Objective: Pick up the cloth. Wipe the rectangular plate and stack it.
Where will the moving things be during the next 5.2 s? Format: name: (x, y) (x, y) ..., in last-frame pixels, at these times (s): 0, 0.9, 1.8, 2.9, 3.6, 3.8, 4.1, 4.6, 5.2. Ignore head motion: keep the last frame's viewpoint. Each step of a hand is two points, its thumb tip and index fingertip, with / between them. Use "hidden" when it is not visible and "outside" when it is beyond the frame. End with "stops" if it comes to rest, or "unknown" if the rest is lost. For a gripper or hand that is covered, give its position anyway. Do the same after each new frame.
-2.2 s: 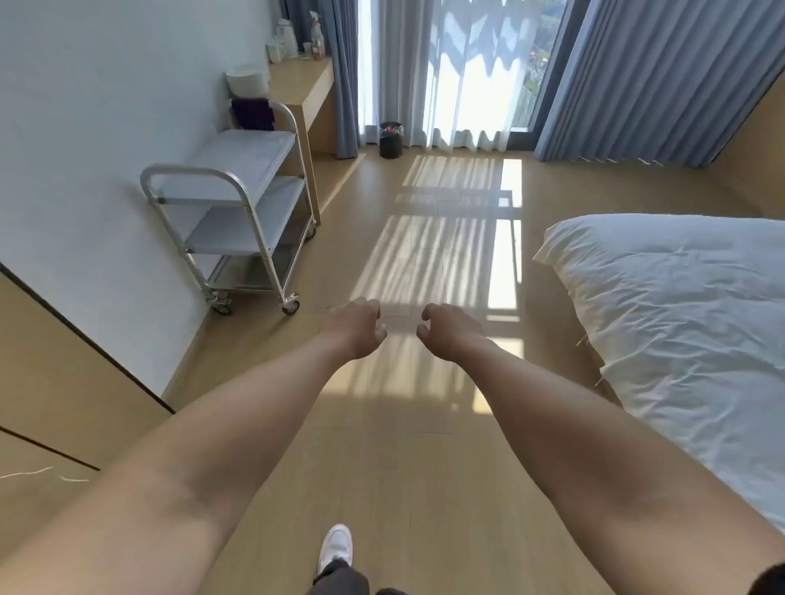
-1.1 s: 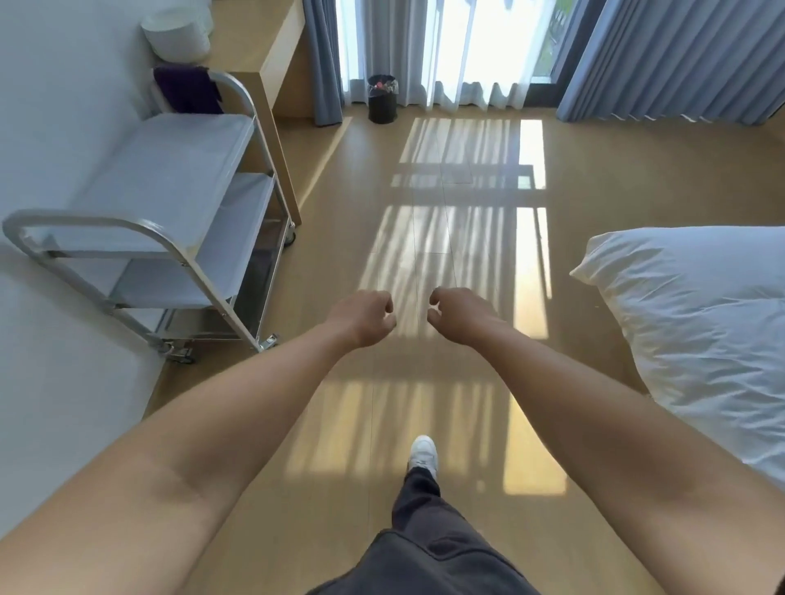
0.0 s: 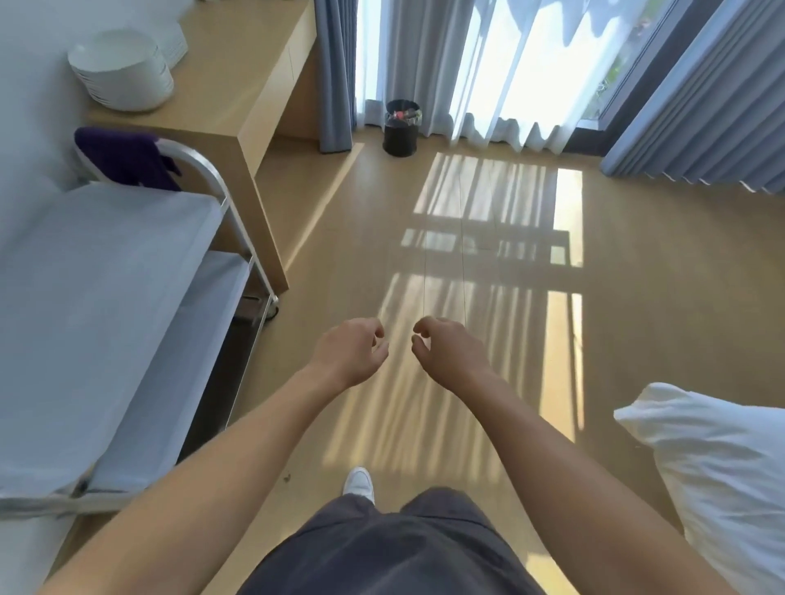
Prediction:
purple cloth: (126, 157) (126, 157) (126, 157) (152, 109) (196, 71) (203, 58) (216, 39) (232, 15) (233, 29)
left hand: (386, 339)/(381, 333) (373, 144)/(366, 149) (201, 96)/(192, 96) (131, 60)/(129, 68) (163, 21)/(167, 25) (173, 10)/(178, 16) outside outside (174, 16)/(165, 18)
right hand: (415, 334)/(415, 329) (395, 142)/(394, 148) (212, 78)/(193, 66) (161, 69)/(140, 74) (183, 24)/(181, 30) (192, 11)/(189, 15) outside outside (183, 1)/(177, 4)

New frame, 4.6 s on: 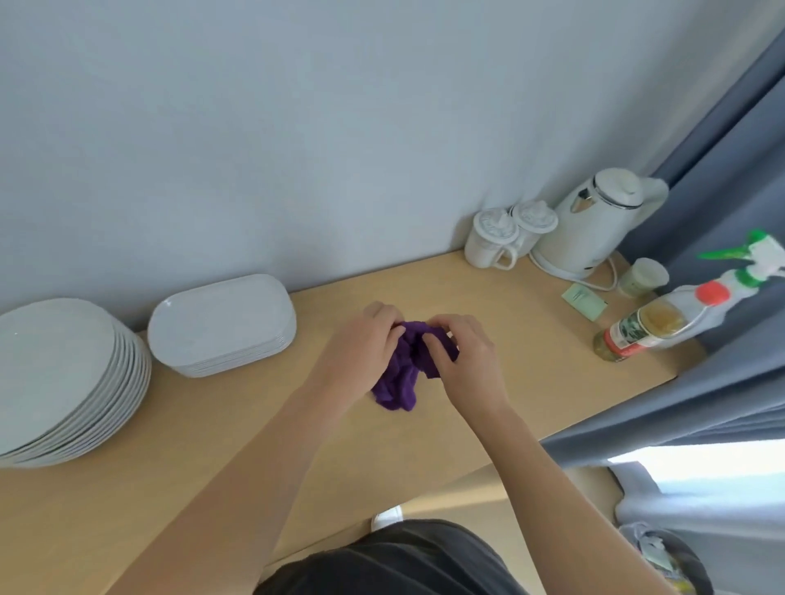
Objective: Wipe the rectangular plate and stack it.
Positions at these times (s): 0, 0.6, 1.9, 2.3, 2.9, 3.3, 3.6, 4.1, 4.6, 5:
purple cloth: (407, 362) (404, 362) (404, 362) (404, 362) (404, 362) (386, 368) (403, 372) (424, 370) (430, 362) (436, 351)
white rectangular plate: (221, 319) (221, 319) (239, 321) (260, 357) (285, 401) (265, 406) stops
stack of white rectangular plates: (227, 346) (227, 346) (251, 339) (271, 376) (294, 417) (264, 440) stops
left hand: (397, 323)/(398, 327) (237, 347)/(228, 336) (213, 304)/(190, 291) (231, 341)/(210, 325) (253, 381)/(230, 366) (341, 358)/(340, 358) (382, 370)/(382, 356) (420, 343)/(429, 341) (415, 336)/(424, 340) (423, 315)/(428, 323)
right hand: (432, 339)/(427, 329) (285, 332)/(280, 324) (265, 299)/(282, 271) (289, 337)/(304, 305) (316, 379)/(328, 346) (381, 369)/(392, 348) (420, 356)/(409, 349) (444, 351)/(440, 348) (458, 330)/(450, 332) (462, 323)/(455, 319)

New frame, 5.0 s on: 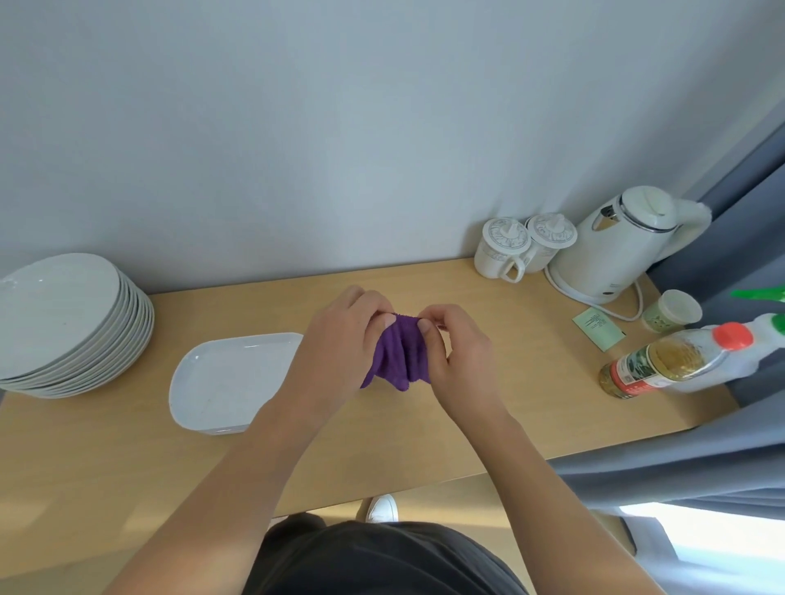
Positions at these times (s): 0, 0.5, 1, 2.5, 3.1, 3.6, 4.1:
purple cloth: (400, 351) (385, 370) (390, 391) (257, 373) (280, 386) (239, 376) (308, 389)
left hand: (383, 311)/(388, 320) (405, 360)/(399, 321) (373, 340)/(383, 340) (164, 363)/(175, 376) (163, 369)/(167, 382) (166, 365)/(183, 370) (161, 370)/(170, 381)
right hand: (427, 325)/(420, 321) (428, 314)/(427, 317) (390, 370)/(392, 370) (193, 374)/(247, 339) (223, 407)/(259, 368) (172, 404)/(201, 363) (264, 409)/(289, 380)

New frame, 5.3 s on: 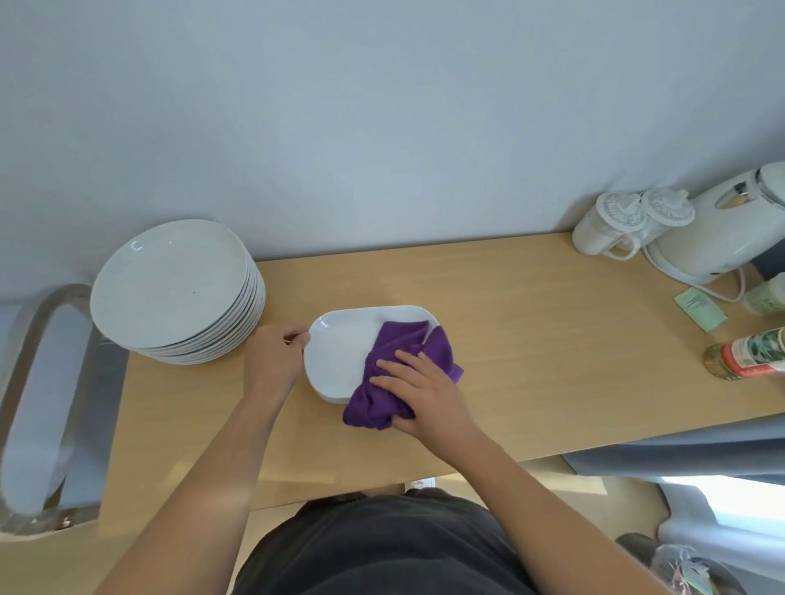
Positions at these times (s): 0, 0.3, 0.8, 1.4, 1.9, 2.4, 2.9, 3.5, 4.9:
purple cloth: (399, 368) (422, 364) (462, 356) (472, 342) (465, 348) (462, 354) (466, 358) (417, 260) (399, 274)
white rectangular plate: (368, 351) (368, 351) (368, 351) (371, 351) (373, 352) (372, 351) (375, 356) (394, 335) (368, 350)
left hand: (305, 336)/(317, 331) (324, 343)/(320, 316) (376, 429)/(386, 387) (379, 391)/(397, 363) (376, 430)/(383, 412) (351, 425)/(376, 403) (356, 420)/(389, 394) (389, 291)/(404, 302) (362, 309)/(392, 307)
right hand: (388, 424)/(375, 381) (437, 394)/(424, 358) (481, 356)/(474, 337) (490, 343)/(482, 329) (478, 348)/(473, 327) (476, 357)/(471, 336) (481, 355)/(476, 338) (418, 274)/(430, 226) (405, 295)/(406, 242)

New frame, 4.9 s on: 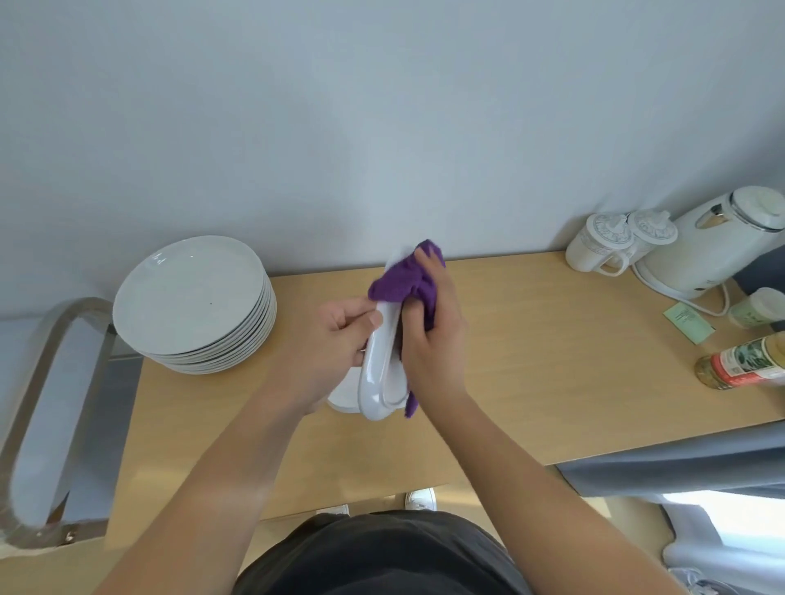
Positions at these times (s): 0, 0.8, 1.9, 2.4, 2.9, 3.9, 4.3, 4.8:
purple cloth: (408, 285) (452, 345) (473, 402) (473, 402) (473, 402) (468, 398) (459, 355) (401, 365)
white rectangular plate: (385, 350) (364, 300) (565, 301) (570, 305) (566, 311) stops
left hand: (379, 313)/(406, 310) (352, 338)/(361, 340) (503, 310)/(514, 304) (528, 314)/(528, 306) (527, 318)/(523, 310) (445, 332)/(451, 328) (368, 330)/(375, 327) (313, 348)/(325, 343)
right hand: (417, 300)/(418, 252) (456, 362)/(452, 324) (634, 315)/(628, 301) (622, 316)/(617, 302) (612, 323)/(609, 309) (490, 382)/(497, 387) (484, 330)/(480, 336) (405, 370)/(416, 340)

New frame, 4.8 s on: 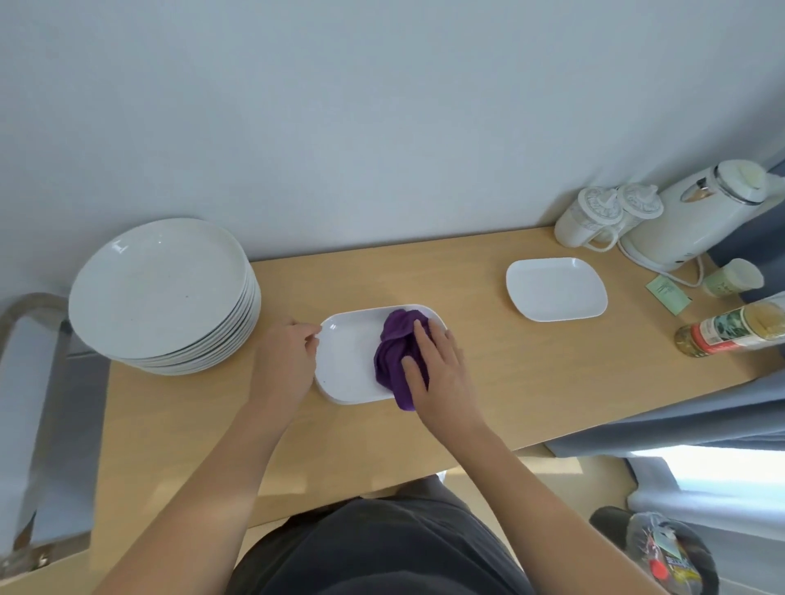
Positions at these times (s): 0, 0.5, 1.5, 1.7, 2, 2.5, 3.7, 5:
purple cloth: (401, 352) (379, 355) (371, 370) (420, 351) (386, 332) (373, 365) (413, 332) (486, 327)
left hand: (307, 340)/(320, 334) (307, 338)/(323, 333) (304, 338)/(314, 330) (305, 341)/(319, 333) (306, 341)/(319, 332) (306, 341)/(316, 332) (309, 341)/(319, 331) (397, 406)/(409, 384)
right hand: (410, 359)/(417, 326) (345, 373)/(343, 331) (367, 390)/(351, 368) (419, 363)/(407, 338) (369, 353)/(364, 307) (377, 392)/(351, 382) (419, 359)/(401, 338) (514, 324)/(503, 306)

